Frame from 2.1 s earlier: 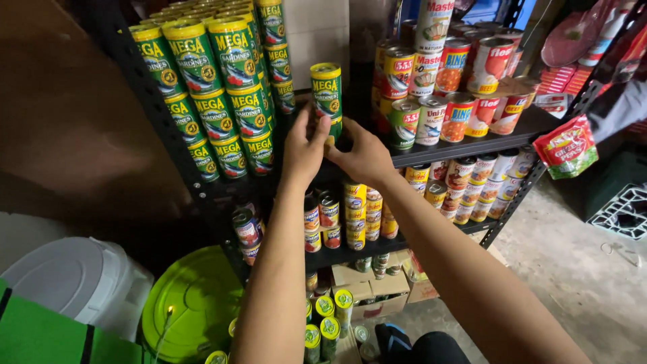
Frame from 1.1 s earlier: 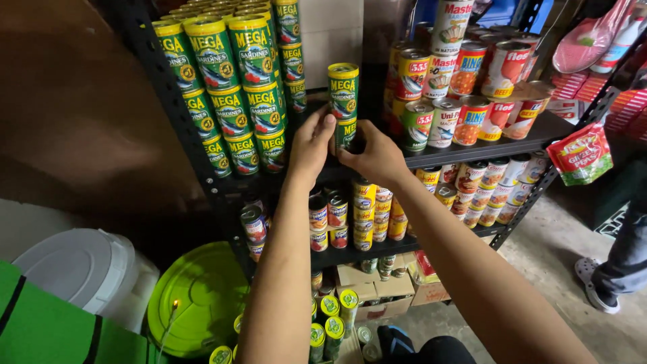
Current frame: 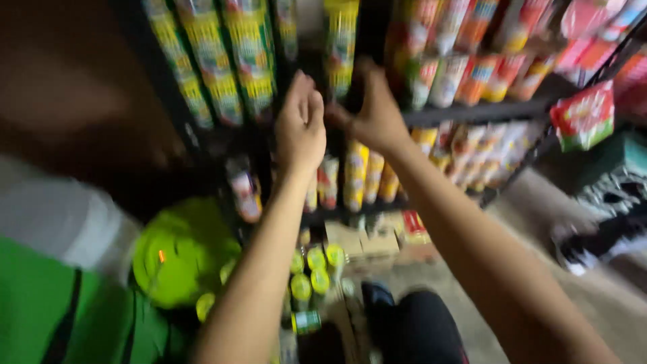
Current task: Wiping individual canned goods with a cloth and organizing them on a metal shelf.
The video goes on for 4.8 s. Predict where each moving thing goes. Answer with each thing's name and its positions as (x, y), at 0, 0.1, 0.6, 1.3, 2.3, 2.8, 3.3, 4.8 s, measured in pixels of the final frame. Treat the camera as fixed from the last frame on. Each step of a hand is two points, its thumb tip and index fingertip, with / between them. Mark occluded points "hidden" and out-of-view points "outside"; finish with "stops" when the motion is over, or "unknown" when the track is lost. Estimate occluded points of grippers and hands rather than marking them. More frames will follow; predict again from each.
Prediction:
dark brown cloth: (323, 344) (323, 344) (323, 344) (328, 326) (290, 270) (273, 285) (276, 283) (277, 322)
left hand: (316, 94)/(303, 74) (294, 132)/(279, 103) (281, 329)/(281, 322) (313, 355)/(315, 352) (267, 289)/(277, 274) (272, 288)/(283, 282) (279, 296)/(291, 292) (262, 299)/(276, 298)
right hand: (331, 107)/(359, 65) (343, 104)/(373, 65) (305, 293)/(296, 296) (344, 314)/(344, 318) (281, 262)/(288, 258) (282, 310)/(261, 277) (284, 303)/(268, 284) (291, 334)/(269, 325)

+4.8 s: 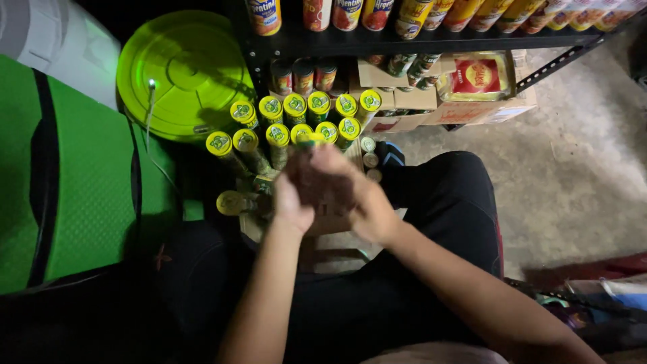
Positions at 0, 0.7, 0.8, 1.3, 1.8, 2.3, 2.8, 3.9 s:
green Mega sardines can: (309, 154) (338, 166) (321, 164) (326, 163) (326, 167) (302, 141) (329, 144) (312, 129)
dark brown cloth: (323, 182) (349, 138) (327, 152) (338, 152) (337, 142) (347, 178) (356, 174) (339, 161)
left hand: (293, 154)/(310, 157) (321, 151)/(333, 153) (321, 153)/(334, 155) (323, 145)/(333, 153) (311, 134)/(325, 133) (286, 124)/(292, 122) (350, 141)/(319, 131) (325, 130)/(308, 117)
right hand: (337, 197)/(316, 183) (341, 158)/(334, 139) (332, 172)/(314, 132) (337, 164)/(327, 126) (332, 162)/(323, 122) (362, 162)/(355, 163) (349, 166)/(342, 182) (340, 160)/(341, 151)

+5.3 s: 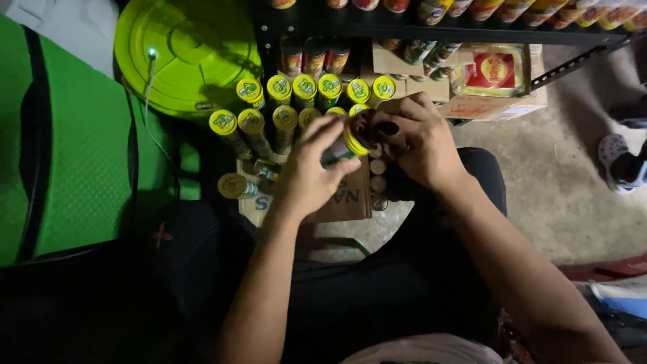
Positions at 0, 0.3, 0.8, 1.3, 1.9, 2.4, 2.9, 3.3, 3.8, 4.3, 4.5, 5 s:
green Mega sardines can: (346, 142) (339, 144) (332, 132) (335, 129) (350, 139) (389, 112) outside hidden hidden hidden outside outside
dark brown cloth: (379, 133) (363, 153) (364, 181) (340, 187) stops
left hand: (360, 156)/(353, 119) (345, 160)/(351, 121) (352, 141)/(324, 104) (322, 126)/(327, 109) (351, 141)/(337, 120) (388, 142)/(364, 94) outside unknown
right hand: (376, 135)/(370, 124) (362, 158)/(354, 145) (368, 180)/(364, 166) (357, 150)/(361, 136) (353, 150)/(361, 125) (386, 128)/(398, 99) outside unknown

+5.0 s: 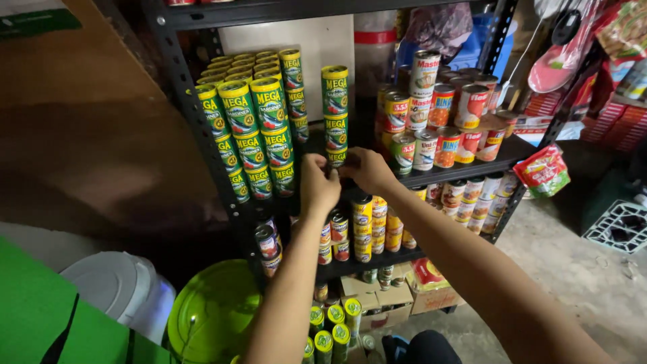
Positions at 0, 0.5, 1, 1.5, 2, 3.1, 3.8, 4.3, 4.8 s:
green Mega sardines can: (336, 131) (316, 122) (310, 123) (307, 126) (304, 119) hidden hidden hidden hidden
green Mega sardines can: (337, 158) (317, 145) (312, 144) (310, 147) (307, 144) hidden hidden hidden hidden
green Mega sardines can: (335, 90) (313, 87) (307, 89) (303, 91) (299, 83) hidden hidden hidden hidden
left hand: (335, 173)/(324, 161) (334, 179)/(319, 150) (331, 178)/(312, 150) (332, 180)/(311, 154) (338, 180)/(315, 151) outside/(239, 362) outside outside outside
right hand: (339, 172)/(342, 156) (327, 160)/(326, 147) (320, 157)/(319, 147) (317, 156)/(318, 148) (323, 154)/(324, 147) outside outside outside outside

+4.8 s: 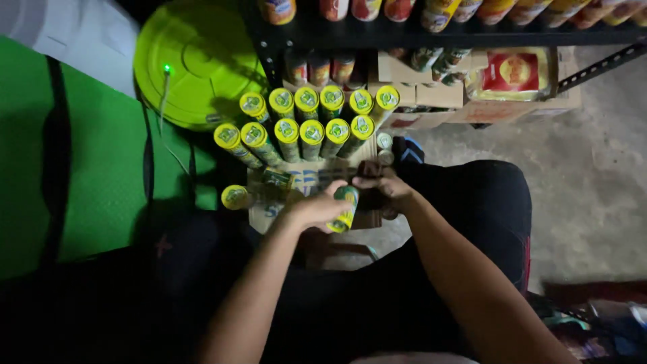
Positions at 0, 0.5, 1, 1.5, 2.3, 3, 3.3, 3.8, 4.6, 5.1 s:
green Mega sardines can: (343, 208) (325, 162) (303, 133) (324, 167) (360, 178) (357, 158) (340, 160) (342, 167) (318, 142) (324, 133)
dark brown cloth: (371, 187) (368, 164) (297, 185) (333, 190) (379, 164) (378, 154) (369, 156) (360, 135) (337, 184) (340, 176)
left hand: (357, 206)/(341, 183) (309, 139)/(331, 131) (284, 130)/(307, 123) (329, 151)/(334, 151) (371, 229)/(365, 224) (352, 209)/(355, 208) (327, 165)/(316, 157) (334, 147)/(333, 146) (312, 142)/(331, 139) (313, 136)/(325, 129)
right hand: (365, 183)/(354, 180) (357, 177)/(352, 161) (320, 202)/(289, 164) (349, 205)/(325, 158) (366, 176)/(358, 144) (358, 145)/(360, 126) (344, 154)/(351, 124) (349, 148)/(346, 125) (333, 189)/(326, 154) (334, 183)/(327, 148)

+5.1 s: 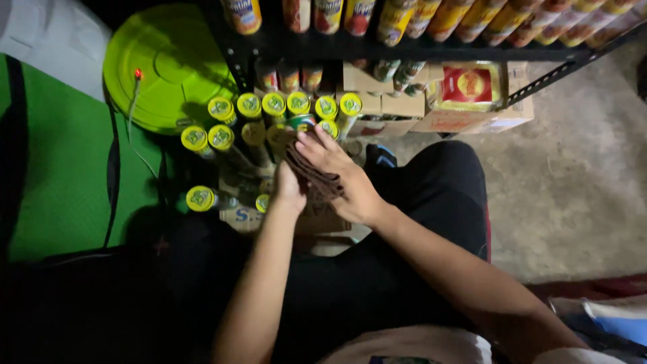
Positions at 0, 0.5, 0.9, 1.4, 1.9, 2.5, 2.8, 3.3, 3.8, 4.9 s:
green Mega sardines can: (301, 131) (290, 138) (315, 161) (321, 153) (310, 155) (309, 133) (280, 148) (309, 137) (295, 135) (296, 145)
dark brown cloth: (314, 170) (308, 182) (322, 145) (328, 133) (315, 160) (307, 167) (326, 169) (349, 142) (315, 153) (330, 161)
left hand: (290, 134)/(303, 129) (279, 141)/(299, 135) (297, 139)/(318, 136) (307, 142)/(312, 131) (286, 136)/(307, 131) (288, 143)/(308, 143) (247, 136)/(279, 126) (294, 143)/(316, 143) (276, 141)/(312, 138) (304, 143)/(304, 144)
right hand: (308, 176)/(299, 140) (296, 183)/(283, 150) (321, 145)/(315, 111) (329, 153)/(330, 102) (307, 156)/(294, 126) (308, 177)/(289, 153) (337, 165)/(320, 155) (344, 146)/(340, 143) (311, 176)/(298, 161) (321, 166)/(326, 153)

